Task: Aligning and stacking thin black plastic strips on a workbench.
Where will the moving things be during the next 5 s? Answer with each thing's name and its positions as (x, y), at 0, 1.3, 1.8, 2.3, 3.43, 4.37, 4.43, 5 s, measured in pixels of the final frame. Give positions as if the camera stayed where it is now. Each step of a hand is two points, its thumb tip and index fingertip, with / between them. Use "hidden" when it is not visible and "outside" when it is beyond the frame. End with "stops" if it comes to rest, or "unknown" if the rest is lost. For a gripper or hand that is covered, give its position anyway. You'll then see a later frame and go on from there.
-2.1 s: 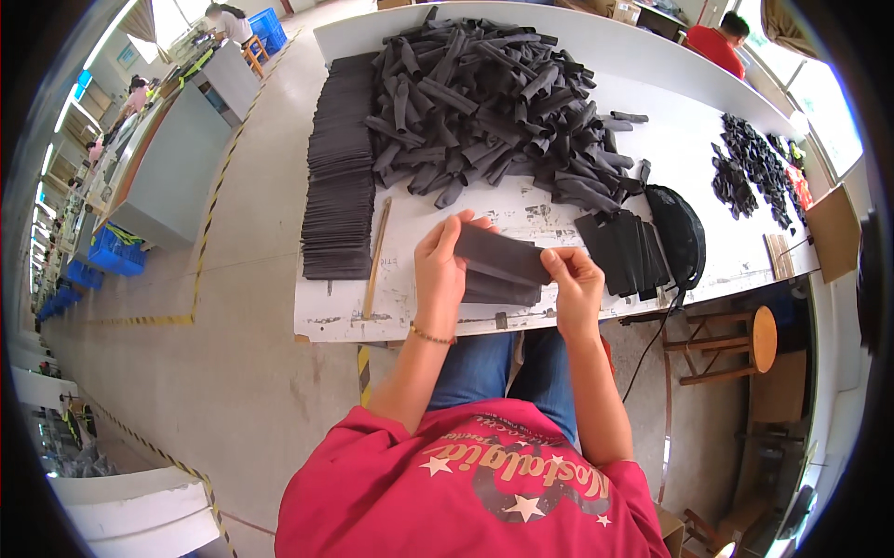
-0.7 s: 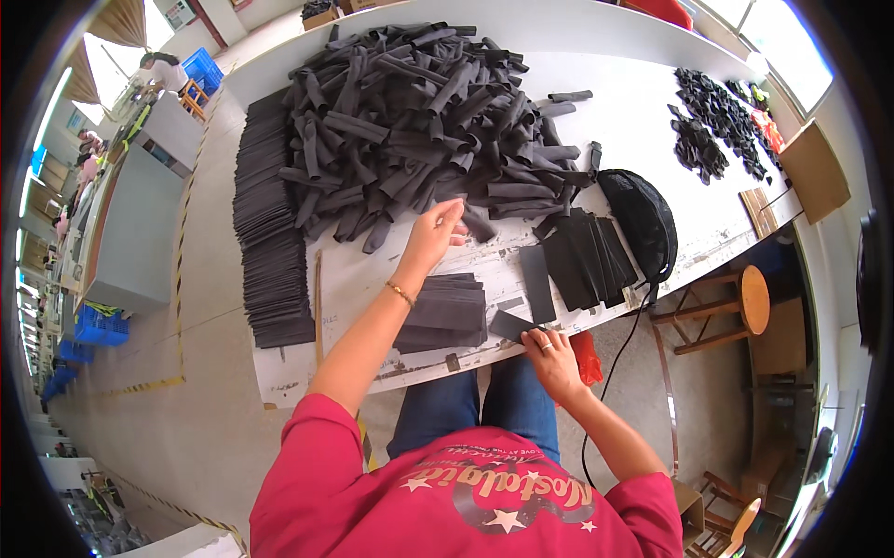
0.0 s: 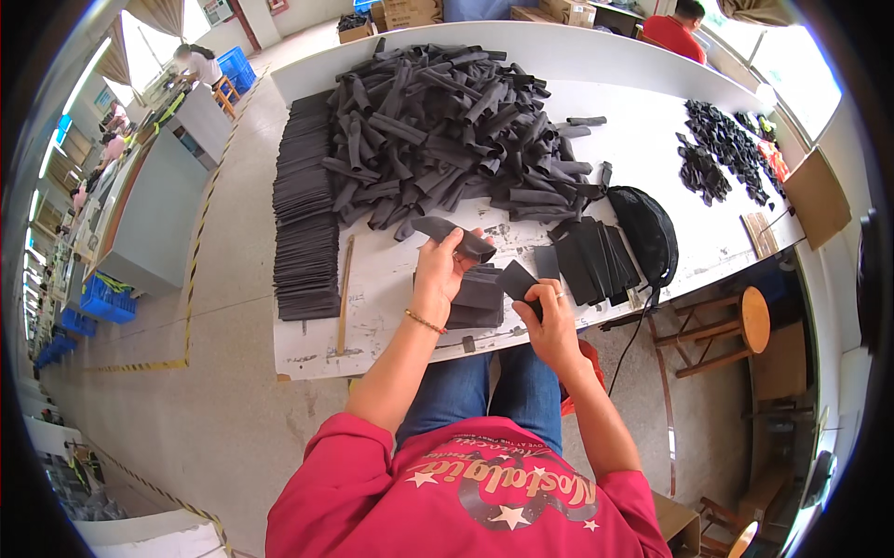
dark gray fabric sleeve: (455, 237) (456, 252) (459, 255) (461, 256) (448, 255) (443, 255) (444, 255) (433, 267)
thin black plastic strip: (524, 287) (521, 289) (528, 284) (532, 283) (525, 284) (519, 293) (521, 293) (492, 292)
left hand: (459, 229)/(466, 231) (458, 242)/(471, 245) (461, 244)/(472, 249) (460, 246)/(467, 244) (467, 253)/(460, 241) (454, 253)/(466, 247) (453, 253)/(467, 246) (466, 269)/(453, 246)
right hand: (514, 306)/(530, 295) (525, 295)/(524, 278) (530, 292)/(527, 274) (532, 293)/(522, 272) (524, 293)/(513, 273) (500, 297)/(500, 271) (503, 296)/(501, 272) (494, 310)/(497, 282)

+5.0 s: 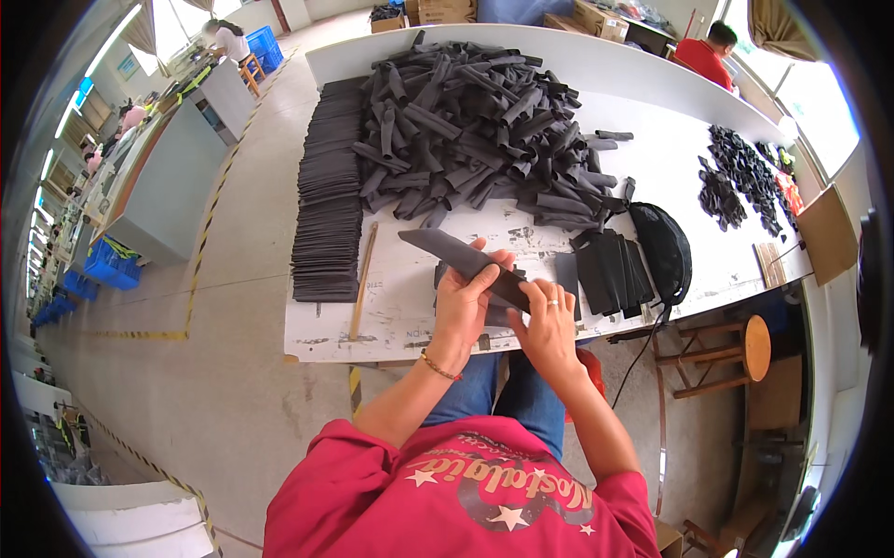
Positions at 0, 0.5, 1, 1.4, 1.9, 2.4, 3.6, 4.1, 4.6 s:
dark gray fabric sleeve: (462, 261) (453, 256) (461, 260) (469, 267) (473, 268) (471, 269) (462, 271) (466, 271) (483, 269)
left hand: (495, 267)/(483, 242) (489, 257)/(509, 257) (493, 265)/(517, 262) (475, 244)/(496, 237) (474, 251)/(498, 243) (470, 255)/(495, 245) (441, 246)/(467, 235) (454, 247)/(478, 238) (443, 239)/(464, 233)
right hand: (516, 310)/(525, 283) (502, 313)/(507, 296) (513, 310)/(513, 299) (517, 315)/(519, 304) (521, 310)/(521, 302) (517, 306)/(517, 301) (526, 302)/(531, 306) (504, 305)/(521, 283) (514, 307)/(522, 298)

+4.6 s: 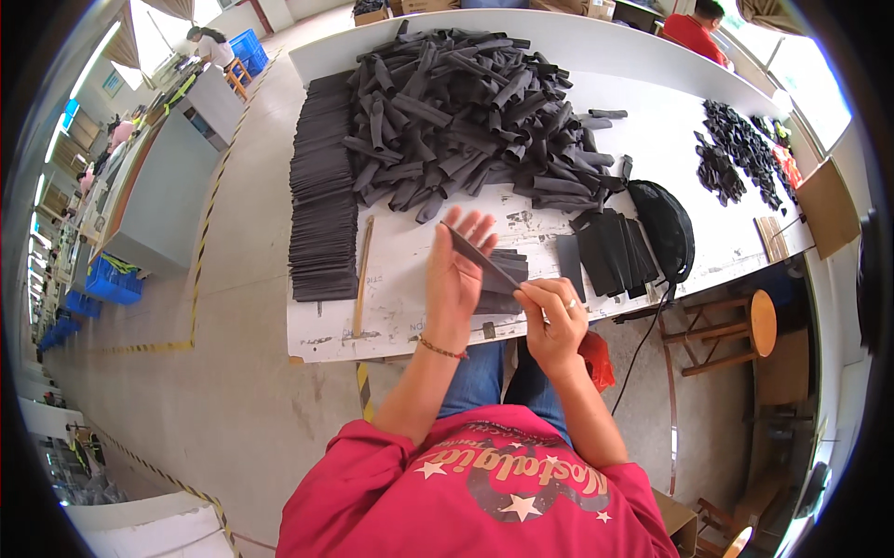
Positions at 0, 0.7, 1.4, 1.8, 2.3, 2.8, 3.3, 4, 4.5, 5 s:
dark gray fabric sleeve: (482, 258) (487, 256) (494, 278) (481, 257) (483, 269) (481, 270) hidden hidden hidden hidden
small stack of dark gray fabric sleeves: (489, 283) (489, 283) (489, 283) (489, 283) (489, 283) (478, 284) (486, 281) (490, 302) stops
flat dark gray fabric sleeve: hidden hidden hidden hidden hidden hidden hidden (458, 271) (458, 271) (481, 273)
left hand: (439, 230)/(461, 222) (452, 250)/(456, 252) (454, 257)/(459, 261) (434, 246)/(441, 253) (458, 282)/(447, 282) (481, 313)/(480, 305) (481, 314)/(480, 306) (480, 319)/(476, 307) (490, 324)/(477, 273) (489, 325)/(477, 283)
right hand: (517, 294)/(524, 286) (523, 277)/(528, 261) (521, 285)/(517, 282) (521, 256)/(520, 255) (514, 267)/(519, 257) (486, 274)/(481, 247) (490, 293)/(491, 267) (495, 311)/(485, 283) (494, 315)/(481, 285) (483, 283)/(489, 273)

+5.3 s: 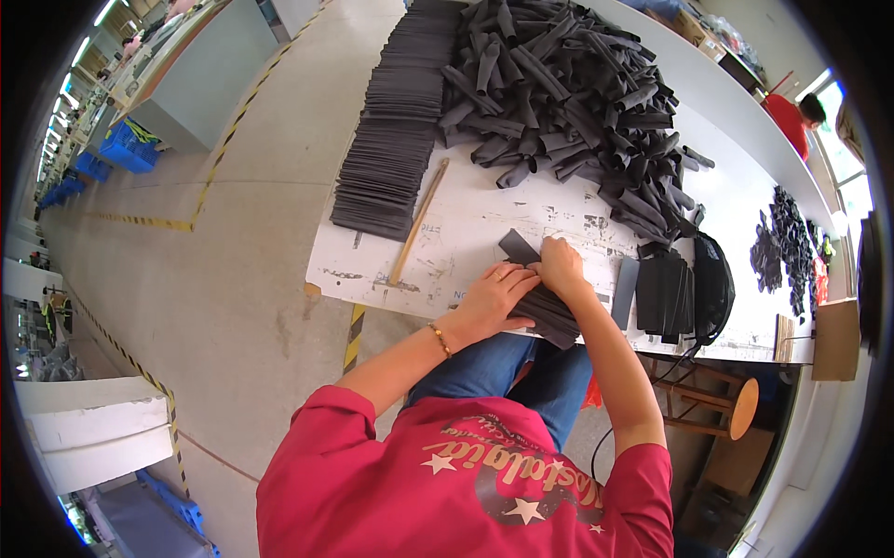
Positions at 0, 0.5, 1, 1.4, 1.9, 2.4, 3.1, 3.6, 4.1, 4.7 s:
small stack of dark gray fabric sleeves: (538, 307) (538, 310) (540, 304) (540, 298) (540, 295) (555, 271) (550, 261) (541, 261) (555, 247) (554, 258)
flat dark gray fabric sleeve: (535, 259) (549, 279) hidden hidden hidden hidden hidden hidden hidden hidden
left hand: (531, 324)/(538, 278) (529, 317)/(536, 274) (533, 316)/(540, 268) (519, 320)/(538, 271) (528, 307)/(541, 268) (530, 289)/(555, 228) (525, 288)/(550, 220) (519, 282)/(539, 209) (513, 290)/(519, 204) (542, 240)/(531, 199)
right hand: (532, 265)/(549, 254) (556, 291)/(559, 280) (542, 312)/(558, 286) (535, 325)/(561, 264) (545, 321)/(562, 275) (559, 260)/(596, 202) (618, 249)/(596, 222) (538, 243)/(558, 213) (554, 281)/(577, 232) (549, 294)/(571, 240)

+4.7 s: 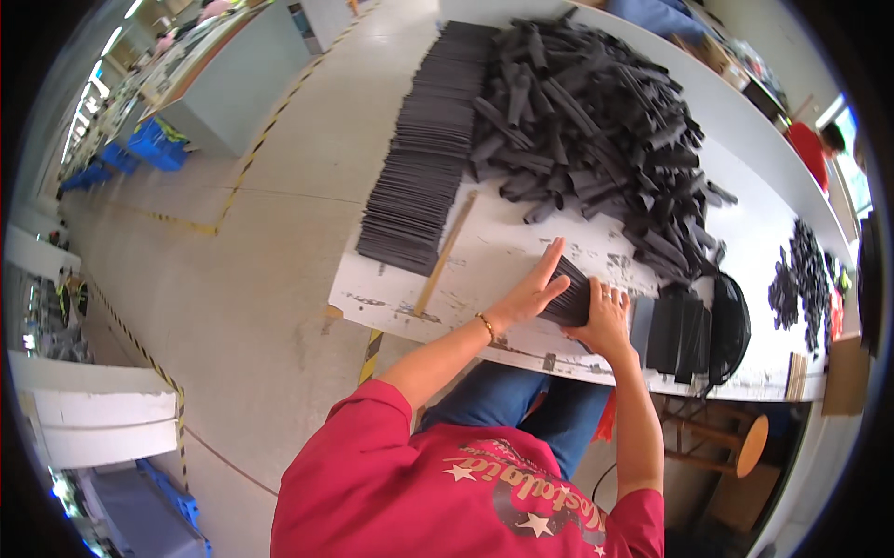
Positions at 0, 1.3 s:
small stack of dark gray fabric sleeves: (576, 297) (415, 157)
left hand: (565, 280)/(556, 237) (423, 130)/(423, 99)
right hand: (568, 331)/(594, 279) (432, 179)/(433, 133)

